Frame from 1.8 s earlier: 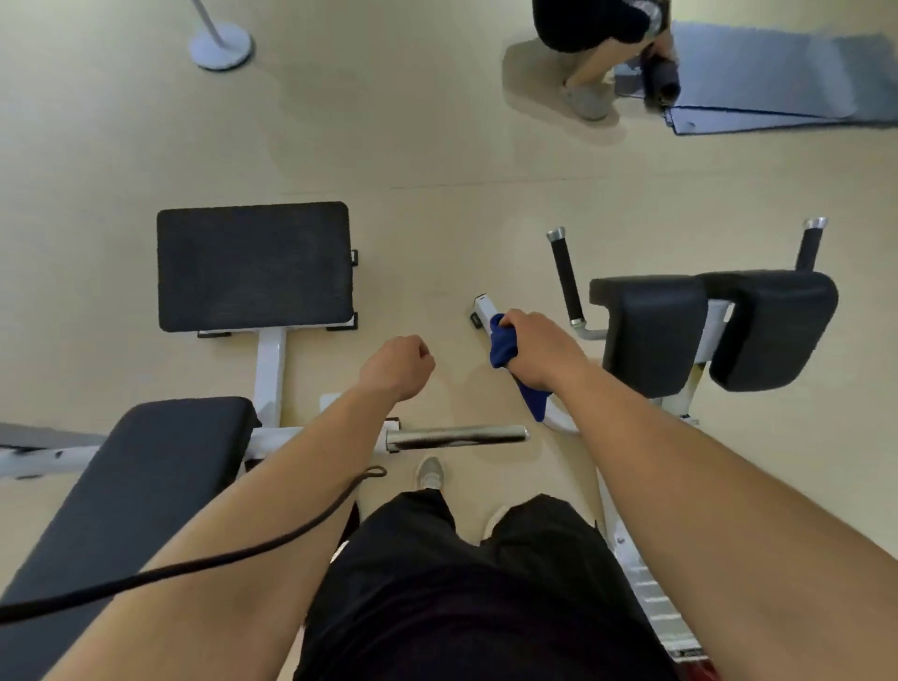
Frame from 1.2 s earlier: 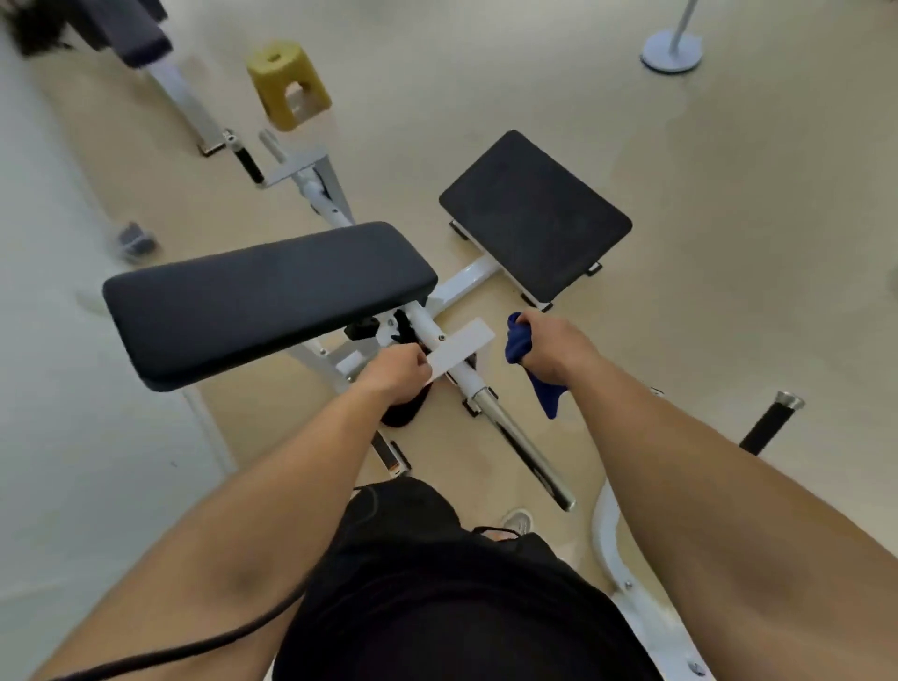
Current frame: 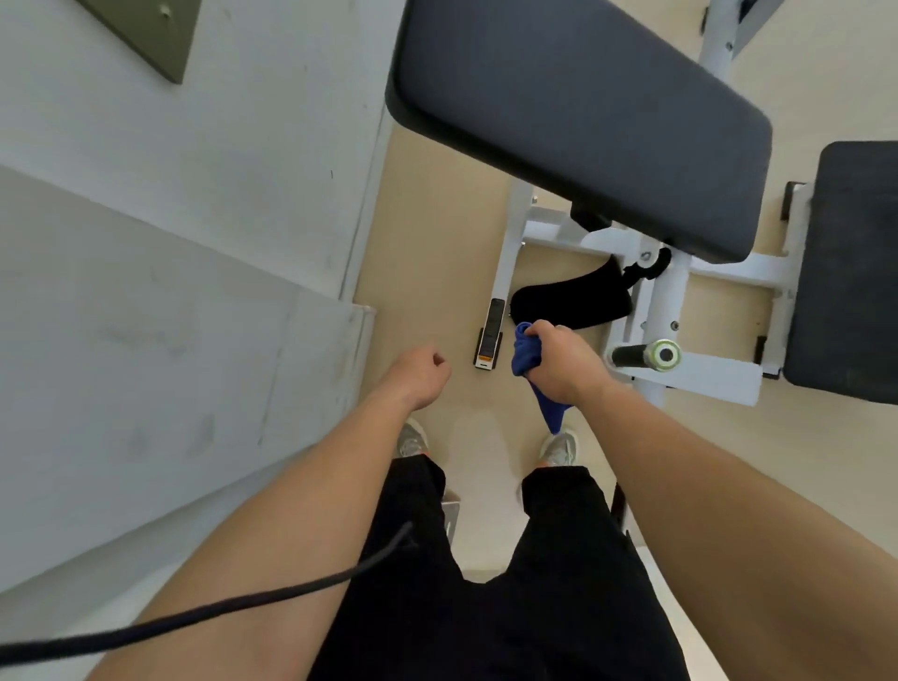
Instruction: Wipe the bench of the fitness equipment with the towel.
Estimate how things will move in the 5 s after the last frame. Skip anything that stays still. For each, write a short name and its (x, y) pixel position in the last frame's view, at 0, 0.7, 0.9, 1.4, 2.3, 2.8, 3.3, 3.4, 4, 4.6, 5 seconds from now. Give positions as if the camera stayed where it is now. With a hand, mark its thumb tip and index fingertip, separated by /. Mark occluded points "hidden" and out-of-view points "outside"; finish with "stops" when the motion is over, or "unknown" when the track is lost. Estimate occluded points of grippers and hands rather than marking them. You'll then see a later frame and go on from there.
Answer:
blue towel: (529, 359) (497, 322) (500, 301) (501, 283) (502, 288) (499, 287) (493, 280) (502, 276) (509, 250) (502, 280) (495, 311)
left hand: (446, 364)/(444, 366) (451, 319)/(450, 319) (462, 303)/(461, 301) (495, 285)/(493, 273) (490, 287)/(494, 270) (480, 275)/(484, 272) (478, 269)/(477, 266) (480, 270)/(479, 265) (504, 248)/(504, 260) (495, 285)/(502, 282) (489, 317)/(494, 312)
right hand: (529, 371)/(528, 329) (495, 329)/(496, 306) (501, 307)/(502, 285) (512, 283)/(512, 267) (518, 274)/(515, 272) (524, 282)/(519, 281) (508, 276)/(508, 278) (518, 273)/(518, 276) (514, 248)/(510, 261) (503, 284)/(504, 282) (496, 316)/(497, 312)

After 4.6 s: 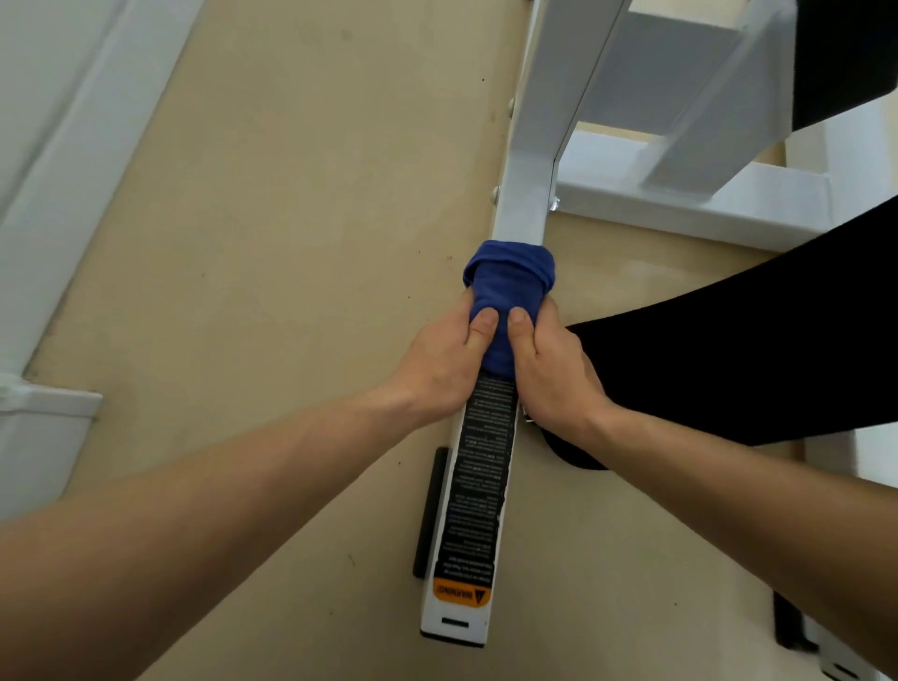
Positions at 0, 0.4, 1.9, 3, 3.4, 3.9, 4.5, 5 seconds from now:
blue towel: (507, 292) (491, 394) (497, 363) (494, 391) (515, 263) (537, 174) (526, 206) (530, 215)
left hand: (488, 305)/(506, 300) (472, 416)/(486, 398) (482, 374)/(489, 338) (482, 382)/(490, 359) (499, 262)/(503, 253) (513, 165)/(516, 152) (503, 208)/(512, 203) (510, 204)/(512, 204)
right hand: (515, 302)/(512, 302) (497, 414)/(496, 398) (514, 360)/(502, 366) (509, 382)/(500, 391) (533, 259)/(519, 285) (566, 169)/(550, 189) (537, 218)/(552, 183) (539, 214)/(536, 232)

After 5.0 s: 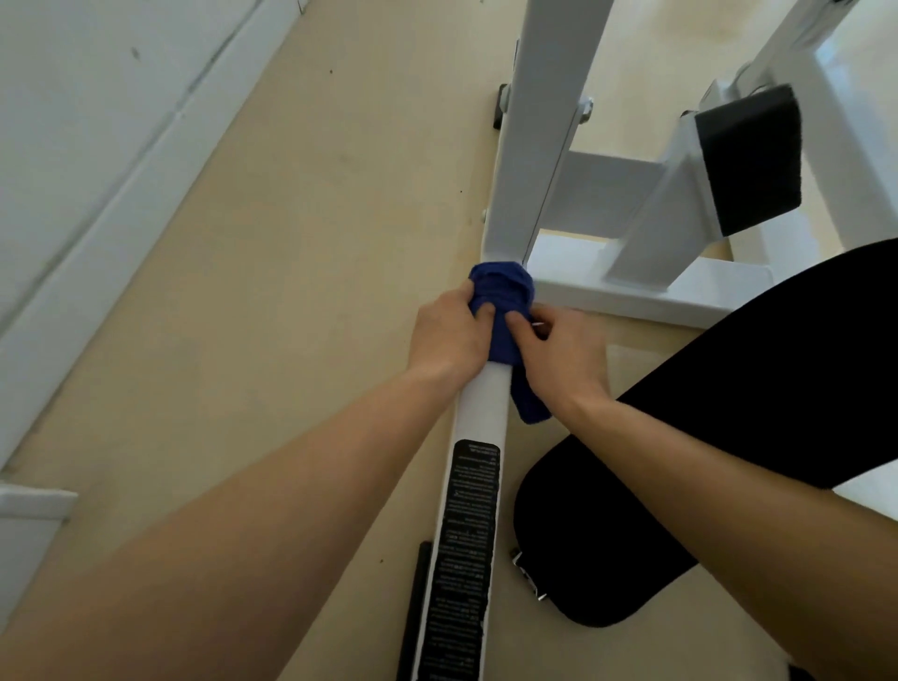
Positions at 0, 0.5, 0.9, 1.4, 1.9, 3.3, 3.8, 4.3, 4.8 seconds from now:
blue towel: (504, 309) (492, 370) (515, 238) outside outside outside (543, 128) (533, 165) (511, 246)
left hand: (485, 300)/(488, 299) (474, 334)/(466, 321) (456, 197)/(456, 188) outside outside outside (514, 107)/(519, 101) (499, 137)/(511, 153) (485, 226)/(495, 238)
right hand: (512, 308)/(511, 323) (506, 354)/(520, 337) (602, 214)/(594, 203) outside outside outside (556, 132)/(603, 82) (558, 137)/(562, 132) (538, 239)/(530, 250)

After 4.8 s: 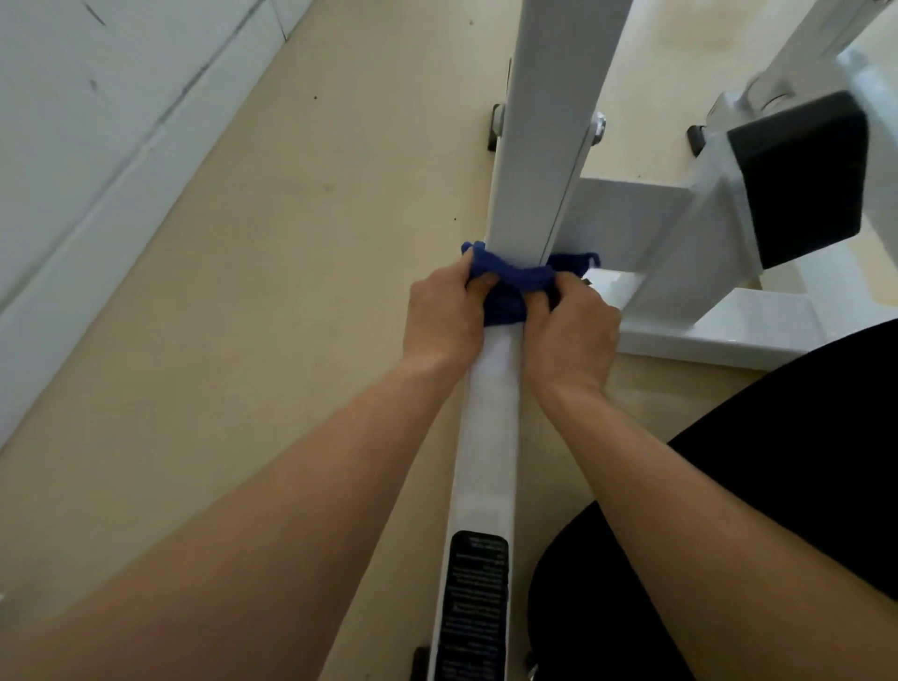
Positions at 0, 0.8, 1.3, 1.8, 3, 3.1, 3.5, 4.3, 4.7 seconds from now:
blue towel: (511, 285) (510, 340) (491, 451) (540, 22) hidden hidden hidden hidden hidden
left hand: (480, 264)/(492, 276) (475, 326)/(485, 321) (457, 409)/(470, 425) outside unknown
right hand: (542, 277)/(533, 288) (535, 348)/(522, 372) (515, 429)/(512, 422) outside outside outside outside outside outside

